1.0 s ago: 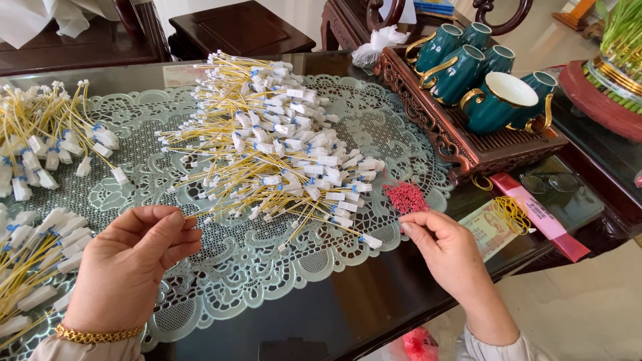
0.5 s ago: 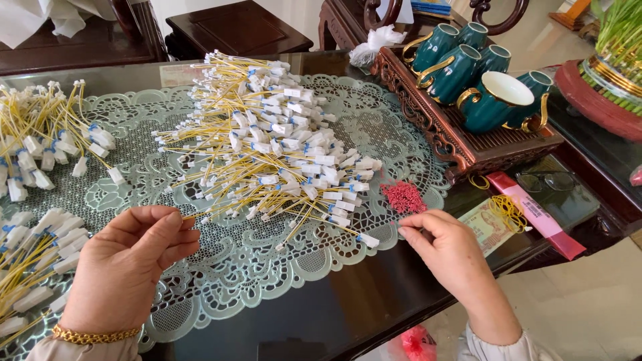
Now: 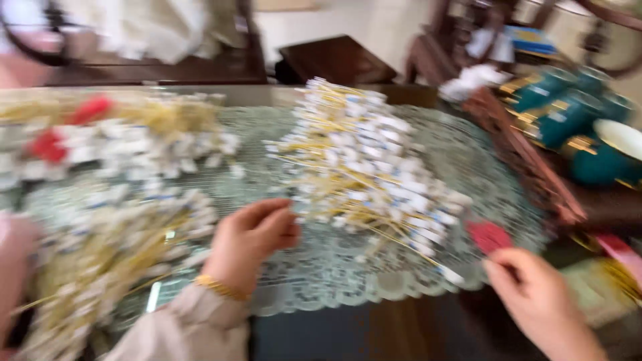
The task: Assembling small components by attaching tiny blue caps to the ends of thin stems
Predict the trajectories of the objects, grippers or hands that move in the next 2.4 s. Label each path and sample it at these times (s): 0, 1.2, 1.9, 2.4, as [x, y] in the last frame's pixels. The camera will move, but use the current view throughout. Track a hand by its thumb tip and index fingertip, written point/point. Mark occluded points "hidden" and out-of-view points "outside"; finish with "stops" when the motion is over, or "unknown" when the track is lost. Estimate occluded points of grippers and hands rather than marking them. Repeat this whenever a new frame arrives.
thin yellow stem with white connector: [299, 216] [297, 204] [293, 208] [288, 201]
left hand: [289, 214]/[293, 207] [284, 206]/[290, 202] [282, 204]/[284, 206] [285, 204]/[283, 199]
right hand: [490, 270]/[489, 265] [310, 208]/[304, 199] [297, 207]/[297, 202] [291, 211]/[289, 206]

